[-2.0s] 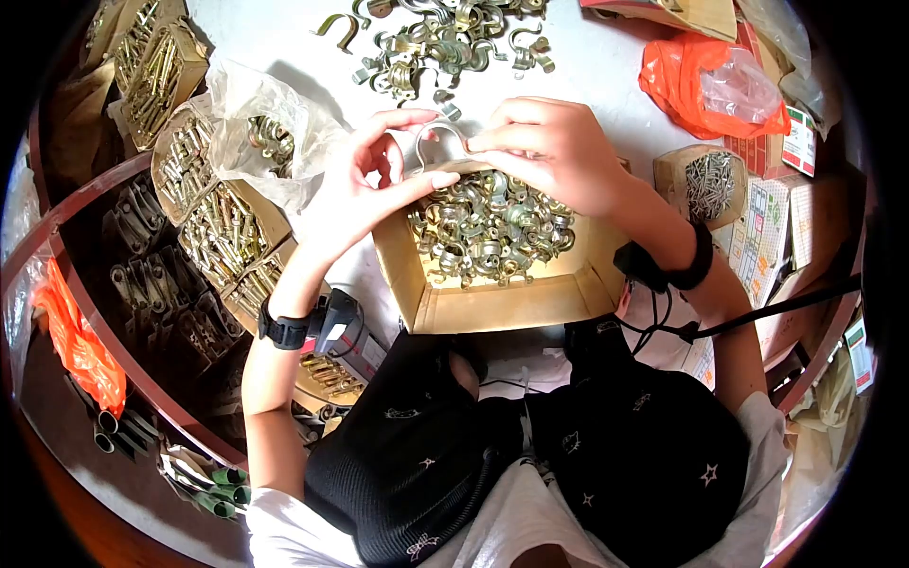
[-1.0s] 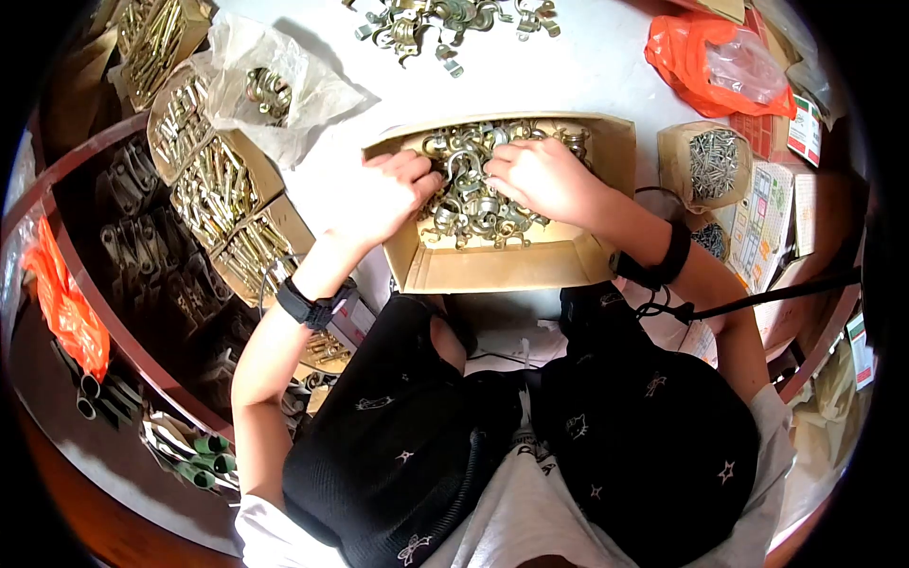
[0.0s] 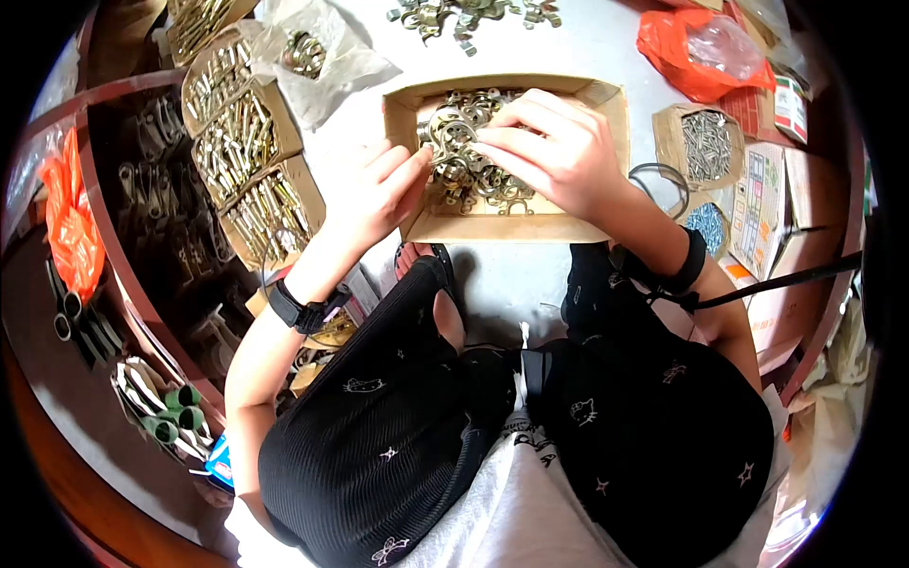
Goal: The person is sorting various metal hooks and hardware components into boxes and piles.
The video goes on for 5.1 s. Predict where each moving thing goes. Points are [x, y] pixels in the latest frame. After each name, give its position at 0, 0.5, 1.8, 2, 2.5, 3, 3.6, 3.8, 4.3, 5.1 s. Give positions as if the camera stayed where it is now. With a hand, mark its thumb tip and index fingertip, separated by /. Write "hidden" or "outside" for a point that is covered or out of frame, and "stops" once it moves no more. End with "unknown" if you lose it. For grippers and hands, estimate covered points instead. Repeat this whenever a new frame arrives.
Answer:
silver U-shaped pipe clamp: [452, 128] [433, 138] [303, 43] [304, 38] hidden hidden hidden hidden hidden hidden
nested stack of silver pipe clamps: hidden hidden hidden hidden [431, 80] [467, 101] [473, 122] [473, 121] [435, 131] [431, 150]
left hand: [416, 166]/[426, 151] [400, 184]/[411, 162] [304, 61]/[298, 60] [303, 58]/[297, 59] [386, 127]/[388, 120] [365, 85]/[366, 80] [300, 40]/[293, 35] [272, 33]/[271, 31] [417, 109]/[425, 114] [401, 124]/[435, 125]
right hand: [492, 146]/[494, 130] [475, 153]/[470, 144] [537, 152]/[547, 143] [538, 152]/[550, 145] [492, 118]/[498, 77] [500, 131]/[504, 119] [504, 147]/[509, 138] [506, 144]/[506, 136] [483, 154]/[486, 148] [464, 177]/[472, 166]

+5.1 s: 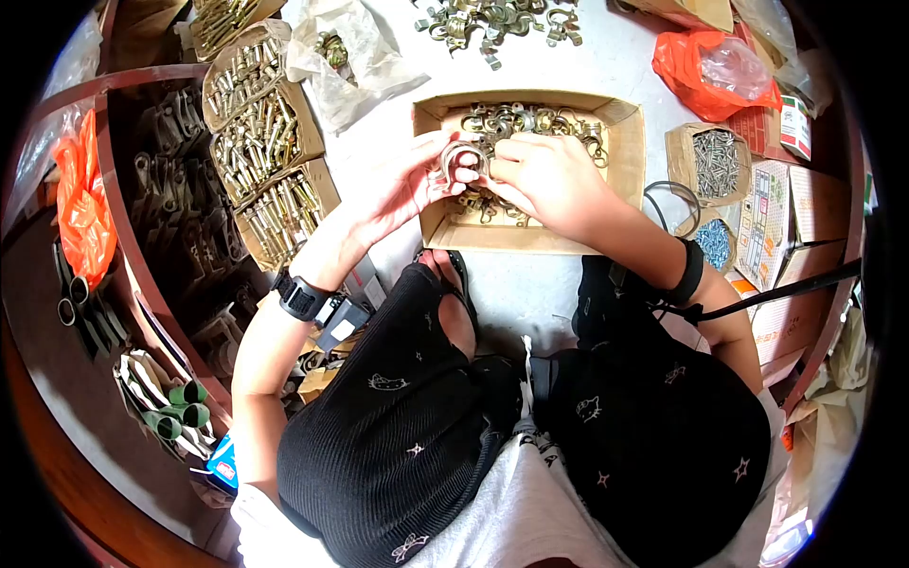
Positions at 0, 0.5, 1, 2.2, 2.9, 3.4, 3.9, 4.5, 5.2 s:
gray metal pipe clamp: [491, 55] [491, 55] [491, 55] [491, 55] [503, 64] [512, 24] [499, 54] [515, 168] hidden
brass-toned pipe clamp: hidden hidden hidden hidden [577, 36] [568, 42] [557, 45] [546, 139] hidden
left hand: [436, 131]/[467, 134] [425, 107]/[486, 116] [464, 147]/[492, 126] [444, 21]/[437, 7] [494, 36]/[491, 34] [484, 37]/[489, 23] [461, 69]/[458, 51] [496, 164]/[494, 154] [498, 3]/outside
right hand: [493, 186]/[501, 176] [495, 183]/[498, 169] [497, 184]/[502, 169] [606, 44]/[606, 29] [604, 44]/[597, 37] [593, 53]/[589, 46] [590, 71]/[589, 63] [564, 131]/[559, 127] [553, 31]/[568, 18]

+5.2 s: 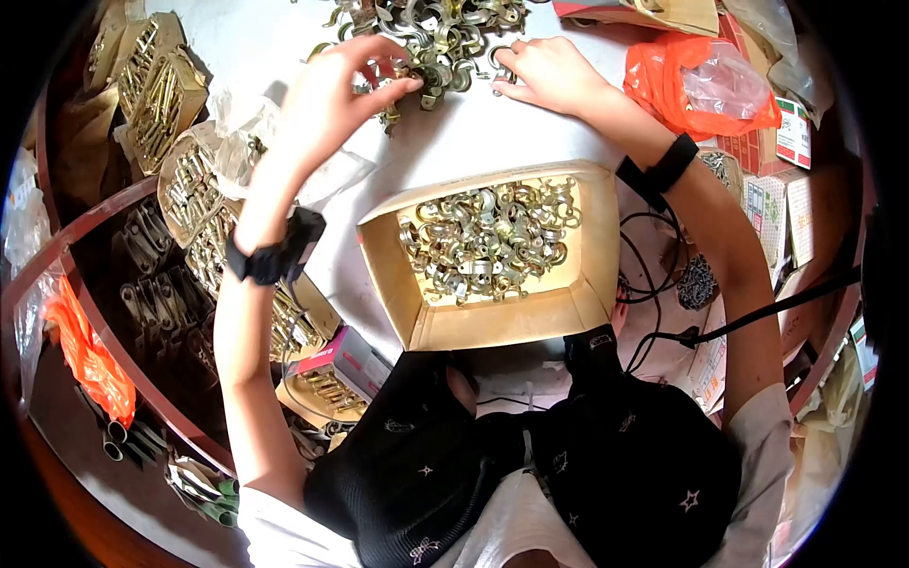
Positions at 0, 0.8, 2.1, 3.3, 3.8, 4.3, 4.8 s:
handful of small brass clamps: hidden hidden hidden [402, 88] [403, 95] [374, 129] [360, 172]
left hand: [419, 82]/[415, 51] [384, 80]/[393, 55] [425, 104]/[420, 88] [401, 95]/[403, 73] [408, 89]/[406, 78] [348, 125]/[370, 109] [344, 160]/[377, 141]
right hand: [498, 79]/[514, 56] [489, 257]/[517, 227] [547, 257]/[546, 250] [495, 77]/[497, 72] [533, 268]/[536, 251] [477, 75]/[480, 55] [502, 236]/[512, 222]

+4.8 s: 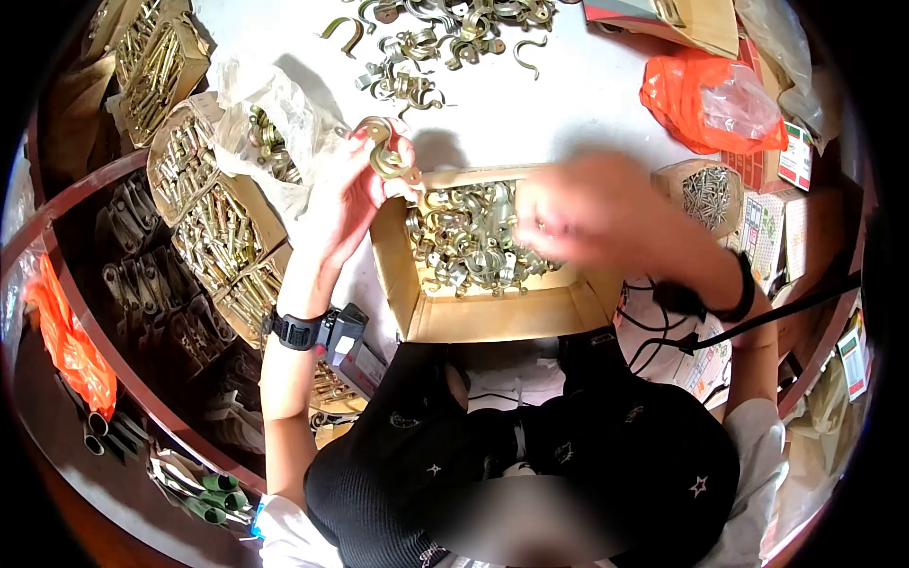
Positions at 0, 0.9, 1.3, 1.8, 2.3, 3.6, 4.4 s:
handful of small brass clamps: [384, 151] [497, 248] [497, 278] [496, 254] [489, 249] hidden hidden
left hand: [369, 136]/[403, 120] [482, 261]/[489, 234] [482, 284]/[490, 263] [486, 266]/[490, 238] [480, 262]/[481, 236] [485, 265]/[494, 237] [463, 262]/[461, 243]
right hand: [531, 229]/[541, 216] [529, 269]/[533, 255] [519, 288]/[520, 262] [517, 267]/[509, 248] [512, 251]/[501, 236] [515, 268]/[532, 250] [558, 237]/[579, 232]

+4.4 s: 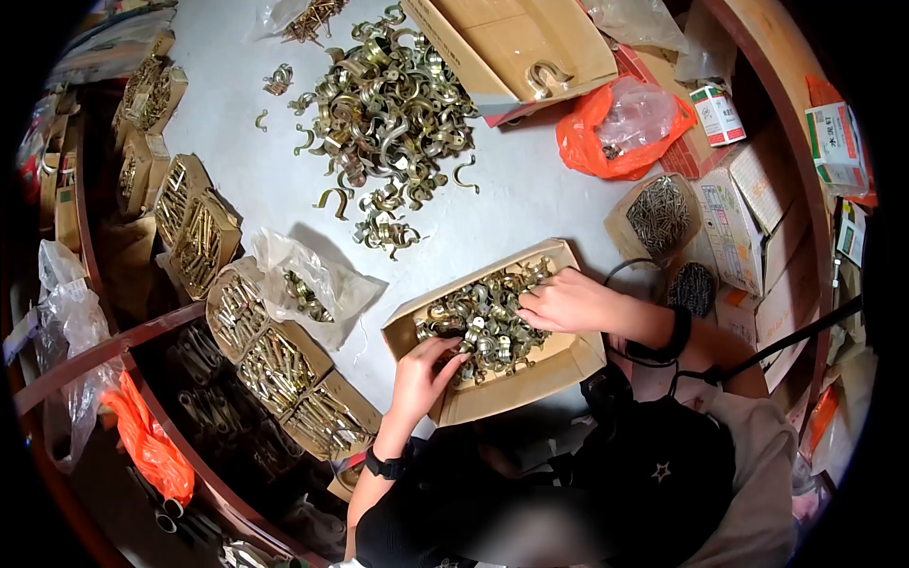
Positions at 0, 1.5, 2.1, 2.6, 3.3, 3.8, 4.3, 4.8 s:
large steel pipe clamp: hidden hidden [447, 180] [493, 184] [550, 61] [535, 67] [506, 69] [508, 70]
left hand: [459, 353]/[454, 339] [384, 150]/[373, 151] [443, 194]/[454, 184] [486, 210]/[460, 191] [474, 311]/[456, 272] [470, 307]/[450, 268] stops
right hand: [523, 310]/[542, 300] [511, 238]/[518, 231] [476, 205]/[473, 176] [513, 194]/[502, 171] [557, 51]/[548, 46] [548, 57]/[536, 54] [518, 59]/[519, 54] [515, 59]/[511, 52]

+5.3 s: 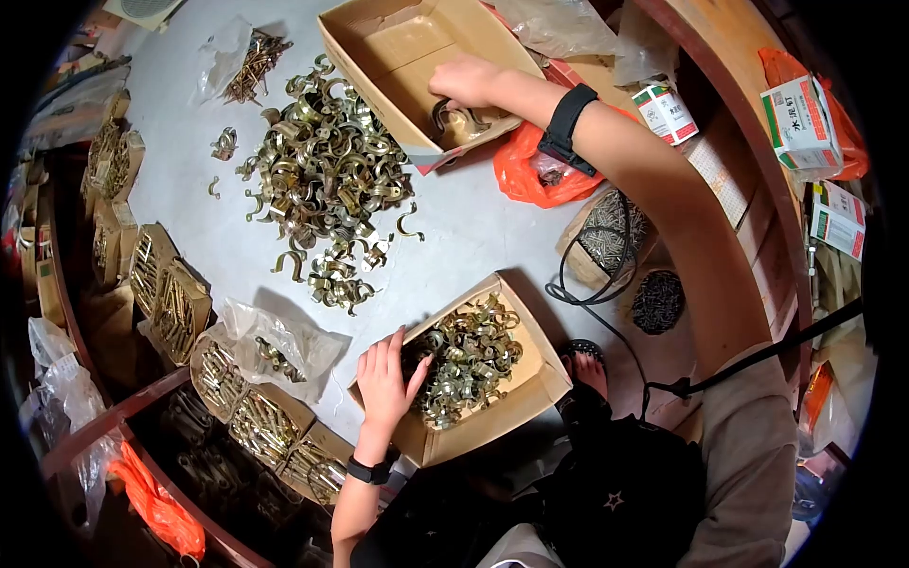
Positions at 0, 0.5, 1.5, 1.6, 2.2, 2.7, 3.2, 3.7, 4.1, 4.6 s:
tangled bunch of brass and silver clamps: hidden hidden [375, 278] [376, 294] [369, 328] [363, 323] [358, 323] [362, 326] [358, 331] [354, 322]
left hand: [425, 354]/[399, 324] [421, 353]/[395, 324] [412, 355]/[384, 321] [368, 342]/[356, 310] [342, 314]/[370, 296] [346, 313]/[365, 302] [325, 313]/[352, 305] [333, 315]/[367, 307] [324, 307]/[362, 299] [326, 309]/[357, 298]
right hand: [452, 102]/[450, 91] [449, 90]/[446, 81] [385, 283]/[395, 273] [386, 301]/[390, 291] [376, 293]/[374, 296] [390, 273]/[380, 278] [388, 270]/[372, 282] [392, 319]/[370, 301] [392, 303]/[378, 295] [438, 384]/[427, 370]

